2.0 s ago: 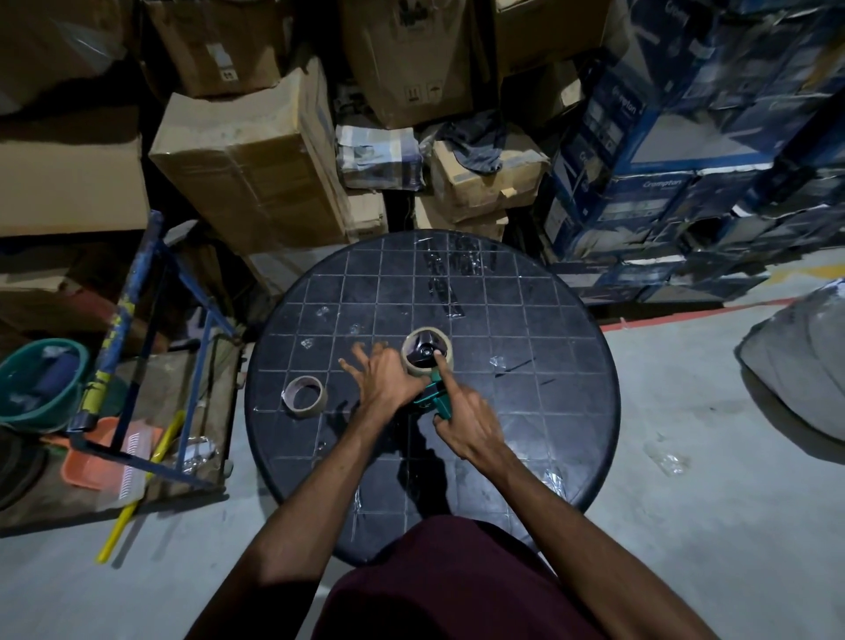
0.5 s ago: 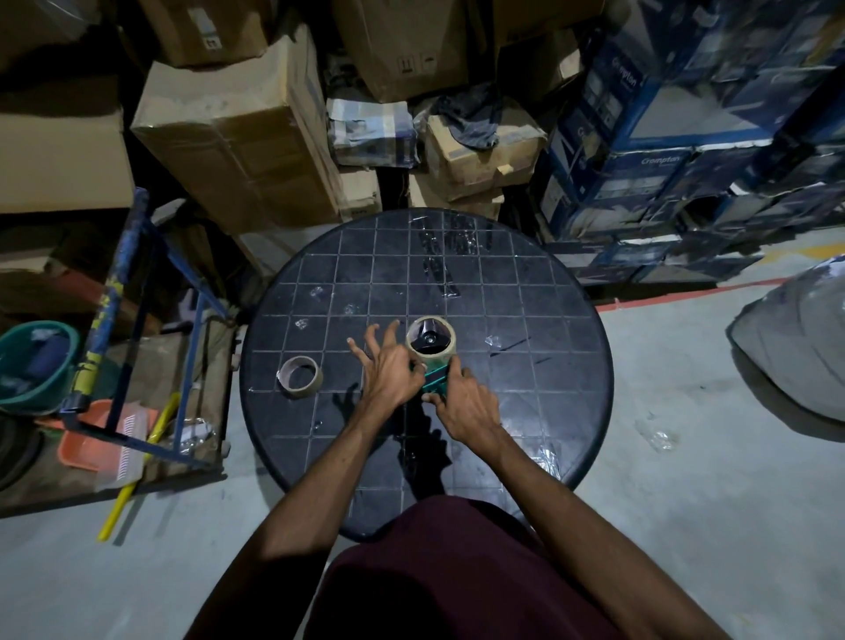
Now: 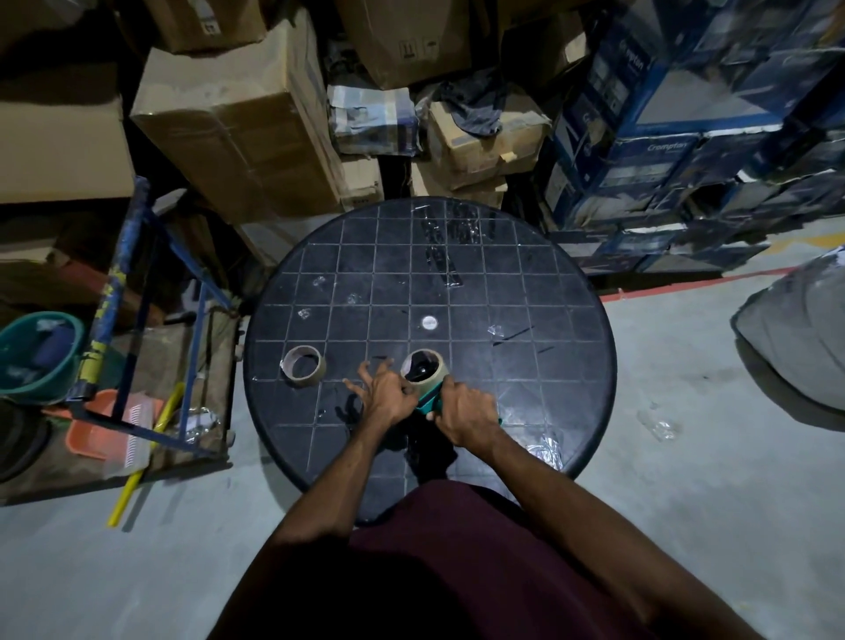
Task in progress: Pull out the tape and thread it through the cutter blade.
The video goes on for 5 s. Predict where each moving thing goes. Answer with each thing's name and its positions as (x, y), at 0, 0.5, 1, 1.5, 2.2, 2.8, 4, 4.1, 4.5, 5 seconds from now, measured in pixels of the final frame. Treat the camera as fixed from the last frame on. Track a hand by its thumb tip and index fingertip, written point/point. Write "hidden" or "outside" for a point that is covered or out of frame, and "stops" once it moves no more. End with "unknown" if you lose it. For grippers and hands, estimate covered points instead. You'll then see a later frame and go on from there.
teal tape dispenser with tape roll: (425, 389) (424, 392) (422, 389) (427, 370) (434, 358) (433, 362) (460, 360) (459, 361) (455, 372) (447, 371)
left hand: (411, 397)/(410, 403) (411, 401)/(406, 408) (406, 399)/(404, 403) (417, 375)/(408, 379) (422, 364)/(417, 366) (411, 373)/(413, 377) (421, 360)/(409, 365) (421, 360)/(407, 365) (410, 353)/(395, 349) (401, 342)/(387, 340)
right hand: (431, 407)/(451, 379) (431, 409)/(448, 382) (429, 405)/(446, 382) (433, 396)/(451, 343) (435, 390)/(461, 351) (437, 386)/(459, 367) (453, 367)/(474, 373) (452, 369)/(472, 377) (457, 378)/(470, 391) (455, 373)/(462, 393)

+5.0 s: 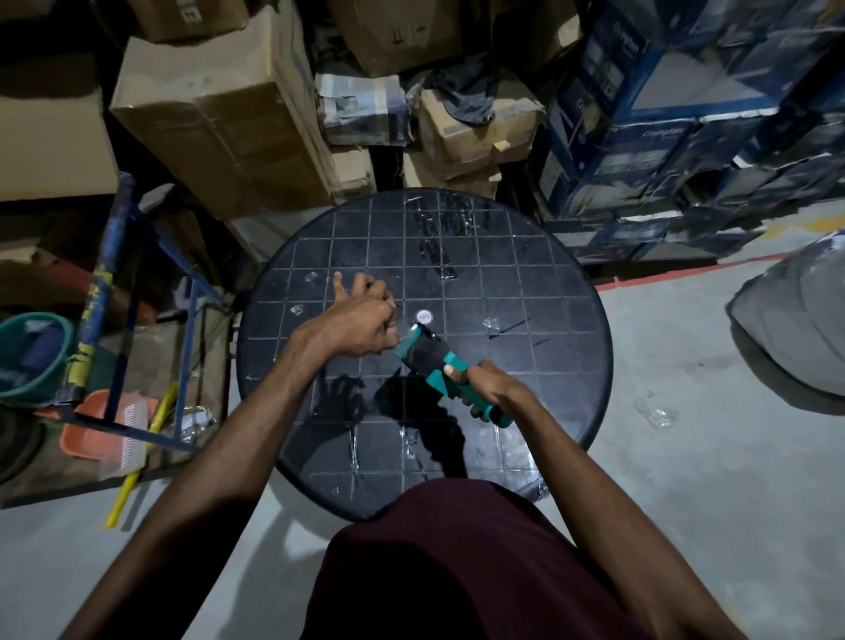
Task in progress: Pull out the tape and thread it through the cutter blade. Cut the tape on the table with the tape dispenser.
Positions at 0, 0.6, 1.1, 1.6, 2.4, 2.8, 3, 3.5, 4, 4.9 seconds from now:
teal tape dispenser with tape roll: (442, 367) (431, 375) (430, 375) (438, 356) (433, 366) (411, 358) (412, 364) (409, 361) (435, 365) (554, 416)
left hand: (395, 339)/(380, 337) (388, 338)/(373, 331) (361, 320)/(356, 324) (436, 369)/(437, 392) (439, 401)/(451, 401) (433, 407)/(432, 394) (439, 423)/(437, 398) (424, 413)/(443, 393) (440, 418)/(447, 409) (550, 483)/(555, 474)
right hand: (450, 368)/(458, 388) (436, 375)/(440, 380) (436, 374)/(436, 378) (443, 355)/(436, 354) (450, 384)/(449, 368) (470, 365)/(472, 359) (485, 341)/(483, 319) (479, 344)/(482, 338) (533, 416)/(532, 409) (570, 422)/(566, 426)

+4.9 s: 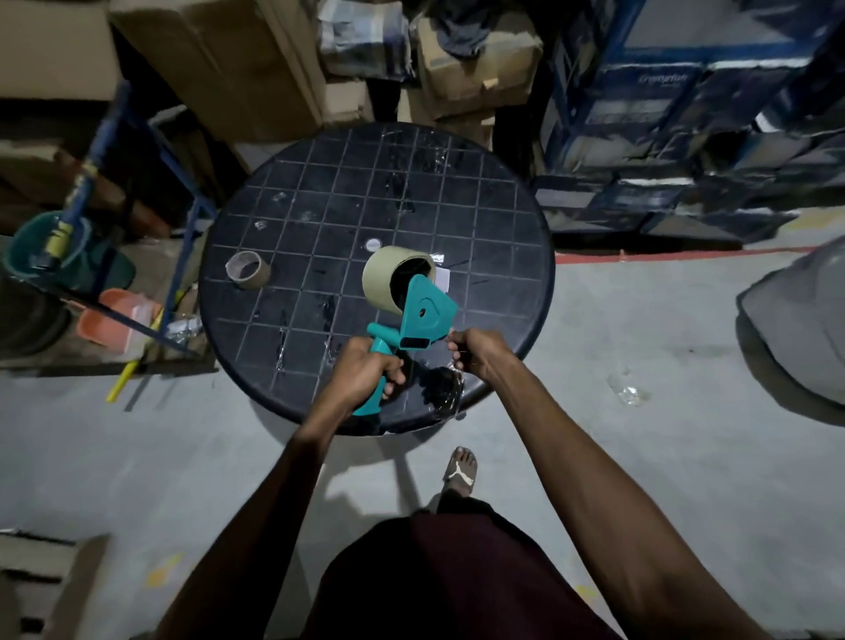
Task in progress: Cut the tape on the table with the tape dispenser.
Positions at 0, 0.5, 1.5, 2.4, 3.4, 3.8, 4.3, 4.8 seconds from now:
teal tape dispenser with tape roll: (407, 317) (388, 375) (463, 383) (472, 410) (489, 408) (445, 408) (406, 391) (329, 375)
left hand: (390, 374)/(397, 368) (382, 443)/(384, 429) (478, 424)/(476, 422) (484, 449)/(457, 448) (488, 444)/(461, 435) (460, 444)/(426, 438) (420, 434)/(398, 432) (353, 421)/(328, 416)
right hand: (450, 339)/(446, 342) (452, 352)/(440, 353) (485, 360)/(480, 361) (508, 376)/(476, 363) (499, 380)/(472, 361) (511, 374)/(471, 365) (455, 390)/(429, 347) (371, 369)/(360, 320)

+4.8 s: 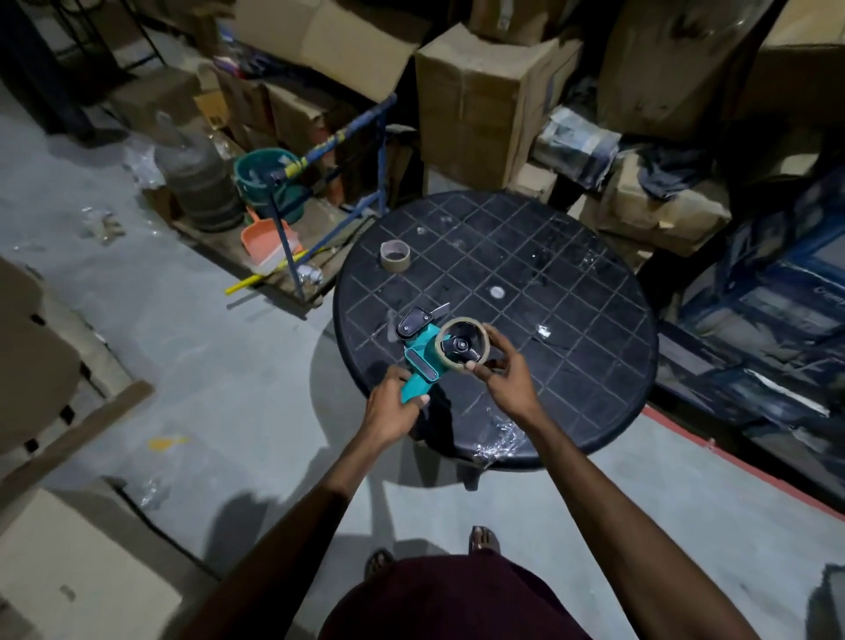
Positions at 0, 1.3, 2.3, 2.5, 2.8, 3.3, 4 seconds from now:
teal tape dispenser with tape roll: (433, 352) (432, 300) (481, 289) (490, 289) (504, 272) (511, 262) (503, 274)
left hand: (427, 398)/(411, 382) (404, 335)/(413, 323) (458, 313)/(466, 310) (474, 313)/(476, 310) (492, 300)/(494, 293) (508, 288)/(506, 284) (488, 302)/(479, 300)
right hand: (466, 368)/(480, 327) (449, 325)/(474, 301) (496, 318)/(512, 303) (505, 310)/(522, 296) (518, 291)/(533, 276) (521, 280)/(539, 261) (510, 304)/(532, 279)

